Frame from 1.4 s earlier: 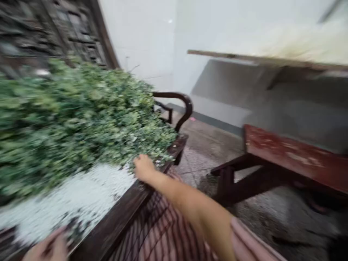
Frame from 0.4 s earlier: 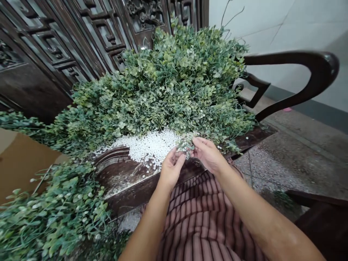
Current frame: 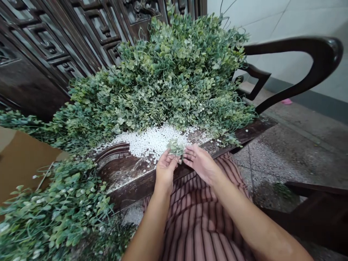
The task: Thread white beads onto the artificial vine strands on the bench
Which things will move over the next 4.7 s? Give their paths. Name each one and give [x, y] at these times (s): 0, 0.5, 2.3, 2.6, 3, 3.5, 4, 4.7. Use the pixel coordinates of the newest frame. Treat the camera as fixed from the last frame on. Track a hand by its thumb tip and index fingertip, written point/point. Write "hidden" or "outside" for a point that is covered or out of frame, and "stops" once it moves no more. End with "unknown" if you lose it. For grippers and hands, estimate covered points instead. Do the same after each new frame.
green artificial vine sprig: [175, 148] [174, 158] hidden [190, 157] [187, 161] [180, 164] [178, 174] [177, 180]
small white bead: hidden hidden hidden hidden hidden [161, 149] [175, 166] [174, 170]
left hand: [182, 156]/[173, 150] [174, 166]/[168, 159] unknown
right hand: [191, 144]/[187, 148] [176, 157]/[179, 156] unknown

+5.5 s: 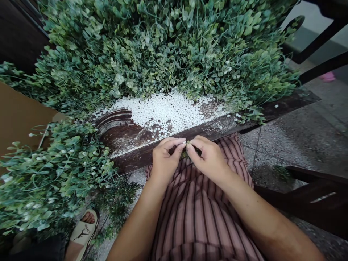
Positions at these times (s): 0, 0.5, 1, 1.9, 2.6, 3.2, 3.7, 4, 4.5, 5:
green artificial vine sprig: [185, 153] [185, 155] [183, 155] [187, 145] [188, 147] [184, 150] [196, 151] [198, 154] [191, 161] [186, 161]
small white bead: [184, 144] [185, 145] [183, 145] [199, 130] hidden hidden hidden hidden hidden hidden
left hand: [184, 144]/[187, 141] [185, 145]/[185, 144] [185, 147]/[182, 145] [175, 140]/[171, 131] [195, 146]/[188, 144] [195, 149]/[187, 152] [181, 150]/[178, 147] [148, 142]/[151, 140] [146, 140]/[149, 139] [169, 148]/[168, 145]
right hand: [188, 145]/[193, 156] [187, 147]/[189, 156] [186, 147]/[186, 157] [198, 132]/[195, 139] [191, 142]/[190, 139] [188, 150]/[186, 150] [200, 136]/[203, 138] [191, 138]/[191, 141] [181, 145]/[184, 146] [178, 149]/[177, 151]

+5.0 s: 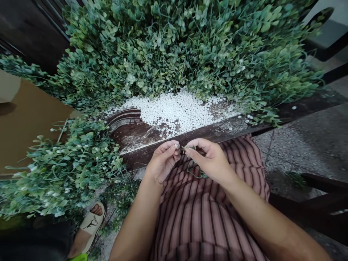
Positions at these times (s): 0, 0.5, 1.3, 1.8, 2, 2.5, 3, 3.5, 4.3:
green artificial vine sprig: [194, 161] [200, 155] [199, 155] [200, 156] [199, 156] [201, 159] stops
small white bead: [177, 146] [187, 148] [187, 150] stops
left hand: [178, 148]/[176, 144] [188, 150]/[186, 146] [189, 150]/[187, 147] [191, 149]/[189, 147] [190, 151]/[188, 149] [190, 150]/[190, 148] [192, 151]/[190, 149] stops
right hand: [186, 149]/[186, 151] [194, 148]/[193, 150] [196, 149]/[194, 151] [196, 148]/[194, 150] [195, 149]/[194, 151] [197, 148]/[196, 151] [195, 148]/[195, 151] [195, 149]/[195, 151] [192, 152]/[194, 154]

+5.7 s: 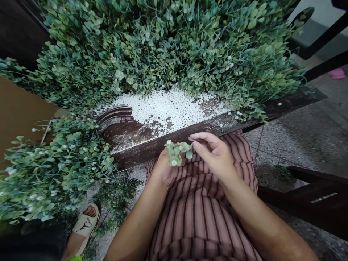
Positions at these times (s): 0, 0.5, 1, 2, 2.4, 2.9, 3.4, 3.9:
green artificial vine sprig: [178, 152] [172, 152] [191, 149] [182, 156] [187, 158] stops
small white bead: hidden hidden hidden [173, 140] [181, 145] stops
left hand: [186, 144]/[179, 150] [185, 144]/[183, 150] [176, 149]/[176, 148] [171, 138]/[171, 136] [183, 145]/[181, 142] [185, 145]/[180, 142] [184, 145]/[181, 141] [182, 147]/[182, 142]
right hand: [193, 142]/[192, 138] [181, 152]/[182, 136] [197, 132]/[189, 136] [181, 143]/[180, 152] [183, 147]/[183, 153] [185, 146]/[185, 152] stops

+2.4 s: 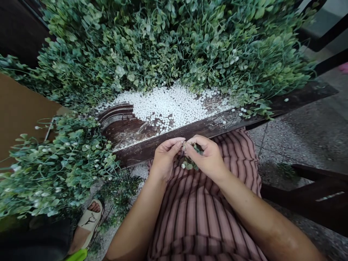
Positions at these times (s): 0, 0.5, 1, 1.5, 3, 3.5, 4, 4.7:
green artificial vine sprig: [189, 156] [190, 156] [189, 156] [190, 155] [128, 151] hidden hidden hidden
green artificial vine sprig: hidden hidden hidden hidden hidden hidden [190, 79] [190, 87]
left hand: [185, 143]/[183, 140] [187, 142]/[182, 139] [186, 142]/[182, 139] [184, 144]/[184, 139] [101, 134]/[100, 131] [108, 109]/[110, 107] [198, 82]/[194, 83] [191, 99]/[190, 86]
right hand: [185, 145]/[185, 151] [187, 143]/[187, 150] [188, 142]/[188, 150] [189, 142]/[188, 149] [191, 141]/[188, 137] [189, 143]/[185, 142] [207, 136]/[201, 138] [207, 115]/[209, 102]

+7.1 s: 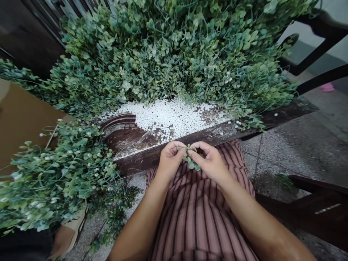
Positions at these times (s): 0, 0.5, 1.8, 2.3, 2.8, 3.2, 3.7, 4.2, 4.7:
green artificial vine sprig: [191, 157] [195, 148] [183, 154] [189, 155] [187, 156] [189, 156] [190, 155] [191, 154] [195, 153]
small white bead: hidden hidden [176, 148] [183, 150] [181, 151] [182, 149] [184, 149] [186, 148] [189, 148]
left hand: [188, 148]/[185, 148] [173, 148]/[173, 144] [178, 149]/[175, 147] [188, 152]/[184, 149] [183, 151]/[180, 148] [185, 150]/[183, 148] [186, 150]/[183, 149] [188, 149]/[185, 148] [192, 150]/[189, 150]
right hand: [188, 150]/[190, 152] [204, 136]/[203, 139] [183, 151]/[181, 155] [186, 151]/[184, 154] [185, 153]/[185, 156] [187, 153]/[188, 157] [188, 153]/[189, 156] [188, 152]/[192, 157] [191, 150]/[195, 155]

